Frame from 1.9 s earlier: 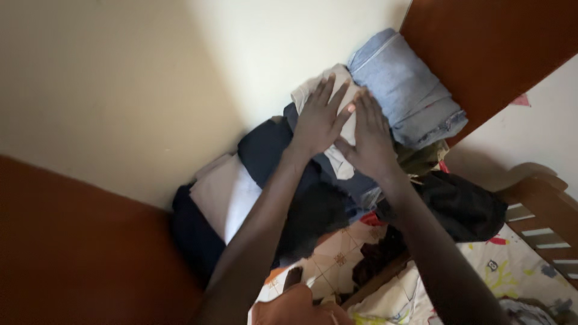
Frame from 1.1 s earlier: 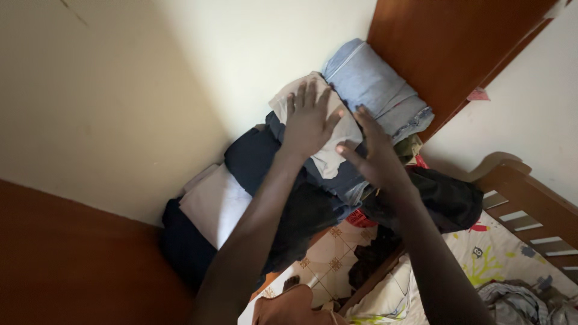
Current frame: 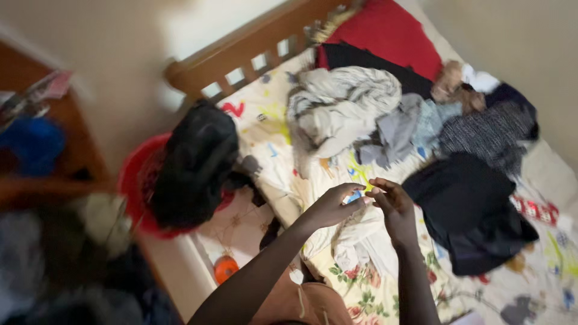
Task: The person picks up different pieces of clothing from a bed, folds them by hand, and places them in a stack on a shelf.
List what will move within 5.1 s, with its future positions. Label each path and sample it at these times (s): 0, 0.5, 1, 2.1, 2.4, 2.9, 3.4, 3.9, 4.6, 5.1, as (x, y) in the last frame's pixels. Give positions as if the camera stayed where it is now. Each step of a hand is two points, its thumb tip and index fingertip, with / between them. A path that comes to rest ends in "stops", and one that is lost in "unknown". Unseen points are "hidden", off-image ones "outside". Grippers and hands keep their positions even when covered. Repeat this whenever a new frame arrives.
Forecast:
grey collared shirt: (396, 131) (396, 131) (396, 131) (393, 209) (407, 241) (452, 249) (426, 266) (412, 273) (386, 286) (389, 281)
left hand: (368, 202)/(366, 189) (408, 186)/(405, 178) (415, 167)/(414, 164) (400, 203)/(404, 206) (382, 242)/(390, 245) (416, 222)/(435, 237) (400, 281)/(414, 266) (393, 316)/(407, 294) outside/(412, 291) (463, 243)/(502, 295)
right hand: (376, 190)/(375, 181) (419, 193)/(410, 192) (424, 167)/(422, 171) (419, 249)/(399, 238) (461, 270)/(443, 247) (425, 291)/(445, 276) outside outside outside outside

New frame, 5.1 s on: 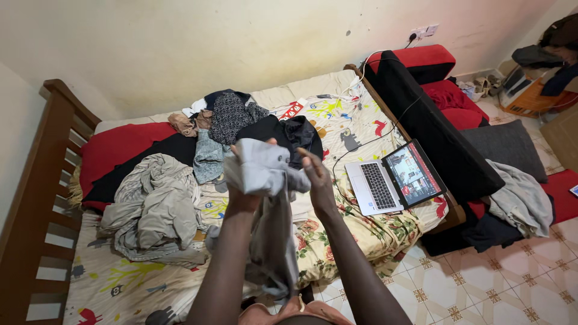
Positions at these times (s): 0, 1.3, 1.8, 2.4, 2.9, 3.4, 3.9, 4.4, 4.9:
grey collared shirt: (269, 208) (287, 197) (273, 185) (290, 201) (289, 207) (282, 204) (267, 178) (296, 171) (295, 179)
left hand: (233, 150)/(268, 143) (285, 169)/(290, 155) (257, 159)/(260, 149) (267, 194)/(267, 153) (292, 186)/(282, 147) (281, 167)/(284, 156) (233, 138)/(224, 137) (232, 132)/(230, 134) (257, 137)/(258, 138)
right hand: (302, 163)/(297, 150) (285, 160)/(279, 146) (304, 156)/(318, 142) (322, 142)/(323, 139) (299, 151)/(301, 148) (300, 174)/(294, 155) (319, 163)/(319, 165) (377, 110)/(380, 108) (361, 119)/(368, 124)

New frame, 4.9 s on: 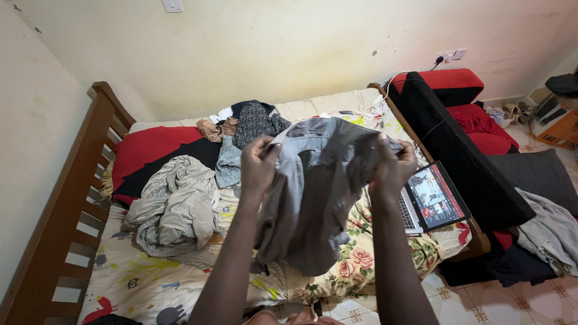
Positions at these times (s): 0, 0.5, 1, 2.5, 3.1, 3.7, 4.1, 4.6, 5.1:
grey collared shirt: (314, 188) (311, 205) (309, 202) (314, 191) (306, 173) (310, 194) (311, 201) (310, 172) (307, 173)
left hand: (281, 145)/(282, 146) (308, 151)/(306, 164) (314, 160)/(307, 167) (304, 126)/(300, 142) (301, 122)/(306, 130) (303, 140)/(311, 133) (292, 144)/(271, 124) (340, 181)/(292, 159) (309, 178)/(287, 168)
right hand: (384, 135)/(390, 141) (319, 154)/(318, 149) (327, 154)/(309, 162) (330, 137)/(340, 132) (320, 169)/(336, 136) (310, 170)/(335, 137) (329, 169)/(324, 152) (325, 139)/(334, 134) (337, 165)/(335, 156)

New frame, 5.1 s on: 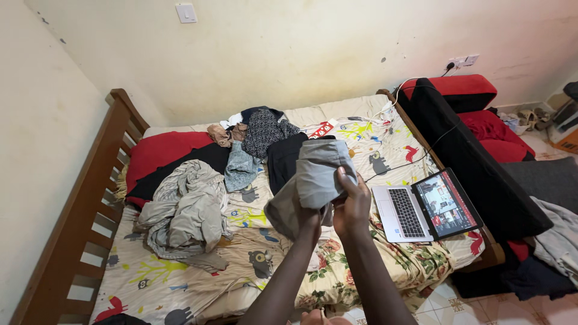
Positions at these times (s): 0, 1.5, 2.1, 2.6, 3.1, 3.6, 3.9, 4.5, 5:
grey collared shirt: (314, 182) (336, 189) (319, 184) (303, 183) (292, 187) (296, 183) (311, 176) (299, 178) (302, 180)
left hand: (316, 187)/(294, 177) (333, 220)/(309, 181) (324, 205)/(288, 172) (311, 205)/(295, 186) (297, 194)/(294, 187) (307, 194)/(288, 168) (318, 206)/(287, 174) (307, 208)/(297, 189) (308, 214)/(293, 190)
right hand: (344, 174)/(342, 165) (355, 182)/(352, 173) (326, 184)/(329, 168) (326, 182)/(316, 172) (310, 186)/(312, 173) (301, 194)/(319, 173) (319, 187)/(325, 172) (317, 189)/(314, 181) (321, 190)/(338, 176)

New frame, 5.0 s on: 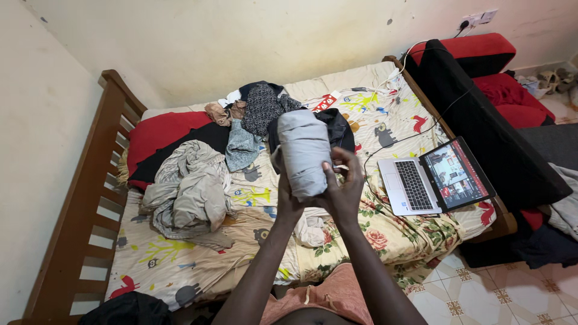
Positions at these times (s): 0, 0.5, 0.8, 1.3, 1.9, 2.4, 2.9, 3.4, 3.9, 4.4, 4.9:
grey collared shirt: (303, 153) (307, 157) (318, 152) (305, 154) (321, 157) (294, 165) (267, 178) (169, 199) outside outside hidden
left hand: (312, 188)/(296, 165) (327, 197)/(303, 146) (297, 156)/(294, 143) (282, 159)/(303, 146) (310, 154)/(291, 142) (289, 167)/(283, 155) (252, 170)/(246, 153) (152, 220)/(133, 217) outside unknown
right hand: (323, 163)/(341, 148) (324, 162)/(329, 155) (334, 155)/(327, 155) (313, 167)/(323, 150) (327, 175)/(328, 159) (290, 172)/(288, 146) (239, 161)/(244, 146) (177, 211)/(168, 197) outside outside unknown

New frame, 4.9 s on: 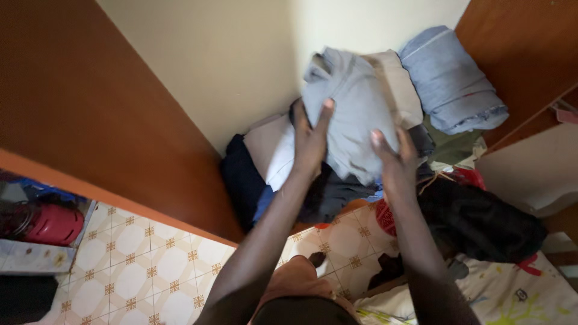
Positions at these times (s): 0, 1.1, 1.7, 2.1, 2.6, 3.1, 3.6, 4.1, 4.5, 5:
grey collared shirt: (349, 113) (264, 99) (261, 98) (300, 142) (300, 142) hidden hidden hidden hidden hidden
left hand: (329, 103)/(313, 90) (254, 88)/(246, 67) (263, 83)/(251, 59) (394, 187)/(401, 169) outside outside outside outside outside outside
right hand: (375, 133)/(384, 123) (264, 111)/(263, 80) (279, 99)/(281, 77) (391, 194)/(391, 182) outside outside outside outside outside outside

